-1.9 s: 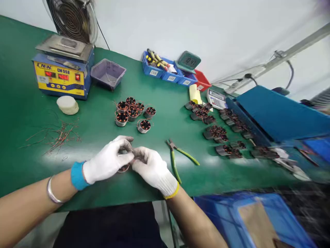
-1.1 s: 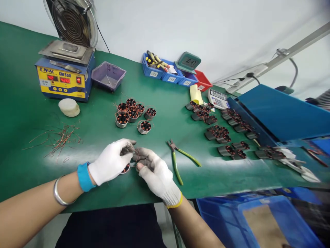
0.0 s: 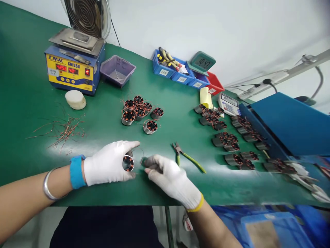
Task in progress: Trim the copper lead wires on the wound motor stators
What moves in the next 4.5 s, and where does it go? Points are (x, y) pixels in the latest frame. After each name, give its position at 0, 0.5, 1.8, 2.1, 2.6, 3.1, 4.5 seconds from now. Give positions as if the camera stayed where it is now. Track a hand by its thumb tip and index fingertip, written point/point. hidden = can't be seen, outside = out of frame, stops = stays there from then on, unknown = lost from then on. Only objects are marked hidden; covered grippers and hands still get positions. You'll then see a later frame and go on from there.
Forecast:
copper-wound motor stator: (127, 164) (127, 165) (138, 168) (136, 183) (132, 172) (129, 154) (129, 158)
left hand: (132, 173)/(138, 143) (128, 170)/(135, 133) (126, 185)/(145, 170) (137, 204)/(132, 201) (136, 177)/(139, 173) (131, 160)/(130, 155) (130, 158)/(133, 137)
right hand: (149, 171)/(145, 165) (150, 151)/(149, 152) (147, 174)/(145, 177) (159, 182)/(156, 187) (153, 172)/(150, 175) (145, 155)/(142, 151) (140, 167)/(135, 164)

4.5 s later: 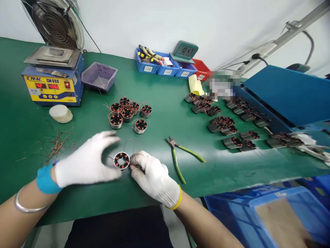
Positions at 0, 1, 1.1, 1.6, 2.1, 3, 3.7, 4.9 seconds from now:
copper-wound motor stator: (122, 161) (119, 174) (121, 172) (118, 167) (117, 169) (119, 172) (120, 173) (123, 190)
left hand: (120, 162)/(122, 140) (122, 186)/(128, 165) (120, 176)/(124, 166) (117, 179)/(121, 142) (114, 173)/(124, 140) (117, 174)/(127, 142) (119, 175)/(128, 142) (118, 192)/(128, 176)
right hand: (134, 169)/(129, 167) (139, 177)/(134, 180) (135, 177)/(133, 179) (146, 170)/(140, 159) (141, 186)/(138, 185) (137, 185)/(136, 178) (137, 179)/(133, 170) (132, 188)/(142, 191)

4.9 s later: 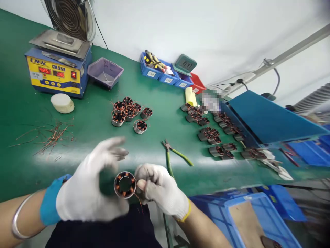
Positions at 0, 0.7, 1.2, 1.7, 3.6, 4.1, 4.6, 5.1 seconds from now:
copper-wound motor stator: (125, 185) (122, 182) (126, 169) (121, 165) (123, 166) (120, 175) (119, 168) (119, 168)
right hand: (136, 182)/(141, 187) (134, 181)/(136, 182) (136, 171)/(135, 170) (138, 162)/(139, 163) (125, 174)/(130, 175) (130, 173)/(130, 176) (143, 169)/(141, 156) (147, 167)/(142, 157)

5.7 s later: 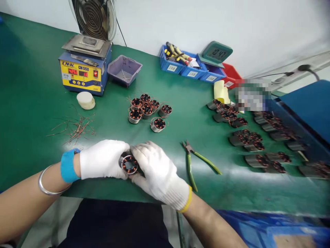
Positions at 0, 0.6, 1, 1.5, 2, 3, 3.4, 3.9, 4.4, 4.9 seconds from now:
copper-wound motor stator: (129, 164) (141, 170) (144, 175) (142, 174) (135, 172) (127, 156) (127, 155) (125, 152) (125, 151) (124, 148)
left hand: (129, 173)/(124, 160) (125, 157)/(125, 162) (137, 167)/(133, 160) (124, 133)/(121, 131) (138, 174)/(137, 168) (125, 156)/(130, 150) (125, 154)/(129, 145) (129, 152)/(129, 146) (130, 152)/(126, 151) (130, 148)/(126, 148)
right hand: (133, 174)/(132, 152) (136, 176)/(136, 158) (141, 181)/(145, 153) (136, 190)/(145, 153) (155, 175)/(153, 184) (136, 152)/(135, 158) (131, 150)/(135, 153) (148, 162)/(148, 158) (183, 162)/(196, 146) (198, 172)/(193, 158)

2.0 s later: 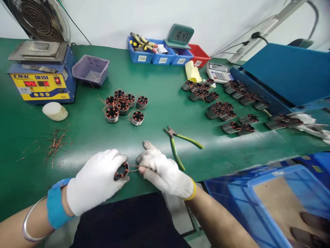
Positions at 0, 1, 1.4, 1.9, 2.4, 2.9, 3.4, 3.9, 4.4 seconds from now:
copper-wound motor stator: (122, 171) (110, 158) (112, 157) (109, 154) (109, 153) (107, 151) (107, 151) (109, 151) (103, 157)
green-handled wire cutters: (177, 141) (177, 141) (177, 141) (177, 141) (177, 141) (174, 144) (135, 168) (130, 159) (130, 157)
left hand: (125, 172)/(124, 166) (109, 158)/(113, 151) (110, 156)/(112, 146) (112, 153)/(111, 148) (114, 153)/(110, 153) (112, 149)/(110, 150) (109, 149)/(108, 150) (110, 149)/(109, 150) (107, 160)/(107, 146)
right hand: (140, 168)/(141, 177) (118, 152)/(119, 158) (113, 150)/(118, 153) (132, 158)/(133, 154) (165, 148)/(175, 129) (183, 152)/(177, 141) (141, 189)/(122, 162) (131, 176)/(119, 156) (130, 171)/(123, 161)

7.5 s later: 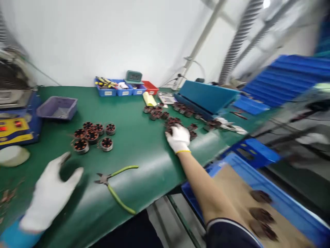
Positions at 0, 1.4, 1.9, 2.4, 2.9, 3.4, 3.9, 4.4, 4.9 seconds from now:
copper-wound motor stator: (80, 145) (94, 189) (89, 190) (92, 189) (89, 189) (88, 188) (75, 192) (94, 187) (94, 188)
left hand: (76, 168)/(68, 149) (100, 191)/(86, 157) (99, 189)/(83, 157) (74, 208)/(76, 191) (73, 187)/(81, 187) (72, 186)/(79, 181) (72, 185)/(75, 187) (96, 191)/(93, 183) (95, 189)/(93, 188)
right hand: (166, 133)/(171, 129) (103, 186)/(100, 172) (96, 187)/(93, 188) (91, 192)/(91, 188) (91, 195)/(93, 188) (85, 189)/(92, 184) (83, 186)/(85, 187) (106, 182)/(102, 183) (105, 185)/(103, 184)

